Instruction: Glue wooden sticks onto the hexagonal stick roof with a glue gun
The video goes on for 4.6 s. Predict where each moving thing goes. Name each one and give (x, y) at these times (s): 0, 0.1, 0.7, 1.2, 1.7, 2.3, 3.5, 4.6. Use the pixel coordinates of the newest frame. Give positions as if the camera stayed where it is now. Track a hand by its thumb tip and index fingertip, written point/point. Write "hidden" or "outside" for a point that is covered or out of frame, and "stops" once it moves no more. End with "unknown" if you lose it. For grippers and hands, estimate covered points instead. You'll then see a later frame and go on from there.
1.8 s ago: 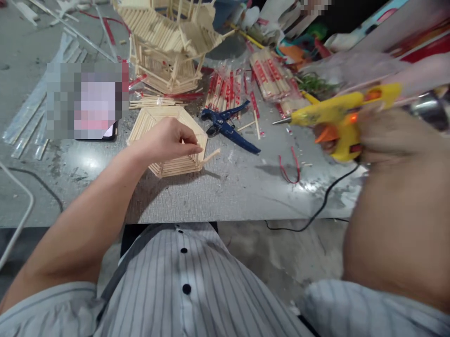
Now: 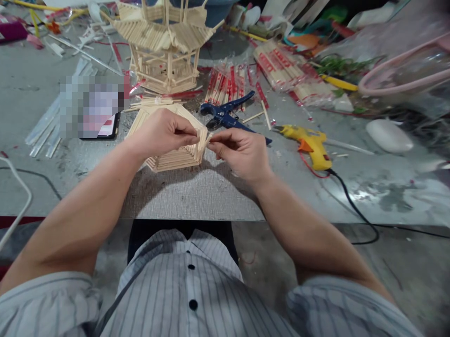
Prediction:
short wooden stick: (203, 145) (204, 146) (204, 146) (204, 147) (204, 147) (202, 149) (215, 143) (212, 144)
left hand: (195, 142)/(195, 146) (196, 141)/(198, 145) (198, 145)/(201, 148) (195, 148)/(201, 151) (205, 135)/(210, 122) (212, 136)/(210, 140) (213, 133)/(211, 139) (213, 136)/(208, 144)
right hand: (205, 147)/(205, 144) (203, 147)/(204, 145) (201, 147)/(203, 144) (202, 147)/(201, 144) (203, 146)/(202, 146) (203, 146)/(200, 146) (217, 127)/(218, 139) (216, 131)/(216, 141)

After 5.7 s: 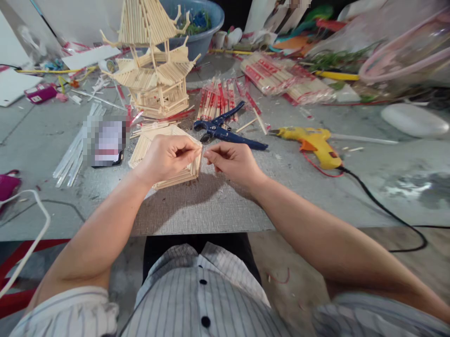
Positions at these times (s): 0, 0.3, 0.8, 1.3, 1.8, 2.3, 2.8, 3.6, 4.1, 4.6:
left hand: (200, 153)/(197, 160) (199, 153)/(196, 161) (198, 152)/(196, 161) (198, 152)/(195, 159) (199, 151)/(196, 159) (198, 151)/(195, 160) (199, 151)/(199, 157) (190, 152)/(202, 148) (186, 153)/(200, 152) (195, 152)/(201, 146)

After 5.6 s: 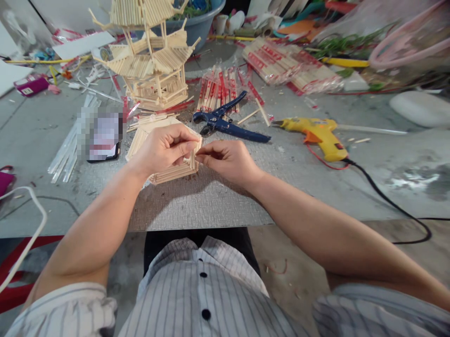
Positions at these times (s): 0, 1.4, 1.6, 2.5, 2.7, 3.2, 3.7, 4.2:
hexagonal stick roof panel: (164, 151) (164, 149) (165, 149) (172, 146) (171, 146) (169, 148) stops
left hand: (197, 145)/(196, 147) (151, 145)/(140, 146) (155, 147)/(143, 143) (155, 136)/(159, 127) (151, 132)/(157, 126) (142, 141)/(145, 140) (140, 135)/(142, 137) (154, 158)/(152, 162)
right hand: (196, 158)/(193, 160) (209, 148)/(195, 133) (210, 149)/(195, 138) (200, 168)/(193, 168) (198, 173)/(189, 173) (202, 156)/(199, 152) (197, 166)/(196, 161) (199, 164)/(197, 162)

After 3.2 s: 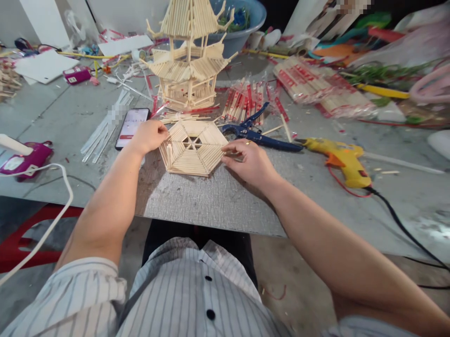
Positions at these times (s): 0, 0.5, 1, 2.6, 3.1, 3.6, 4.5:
yellow hot glue gun: (345, 158) (345, 158) (345, 158) (345, 158) (338, 153) (351, 103) (210, 165)
left hand: (166, 136)/(168, 136) (166, 130)/(166, 132) (180, 152)/(176, 155) (173, 148)/(169, 152) (173, 146)/(169, 149) (176, 148)/(171, 151) (177, 149)/(172, 151)
right hand: (222, 159)/(219, 154) (214, 167)/(214, 163) (217, 165)/(215, 164) (284, 131)/(284, 125) (329, 166)/(343, 163) (327, 134)/(336, 129) (206, 173)/(208, 167)

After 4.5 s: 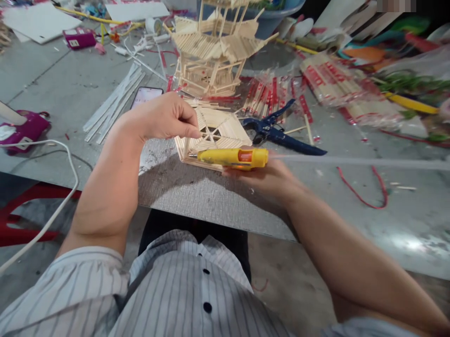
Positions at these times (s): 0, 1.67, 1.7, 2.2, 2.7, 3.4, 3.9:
yellow hot glue gun: (236, 158) (224, 162) (224, 162) (225, 157) (229, 166) (206, 179) (217, 177)
right hand: (225, 167)/(225, 160) (216, 176)/(220, 169) (216, 176)/(220, 169) (213, 173)/(217, 161) (217, 177)/(226, 169) (215, 181)/(216, 174) (220, 183)/(221, 172)

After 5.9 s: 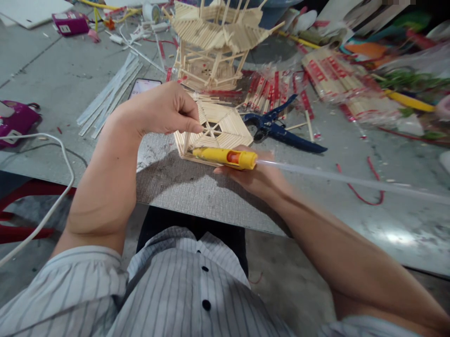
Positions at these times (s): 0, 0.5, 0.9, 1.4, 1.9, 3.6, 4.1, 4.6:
yellow hot glue gun: hidden (230, 158) (232, 155) (225, 167) hidden (340, 99) (388, 146) (364, 152)
left hand: (198, 132)/(190, 134) (199, 132)/(189, 135) (198, 131)/(189, 134) (199, 131)/(190, 134) (202, 131)/(192, 133) (199, 83)/(185, 102) (172, 103)/(172, 97) (171, 107)/(172, 106)

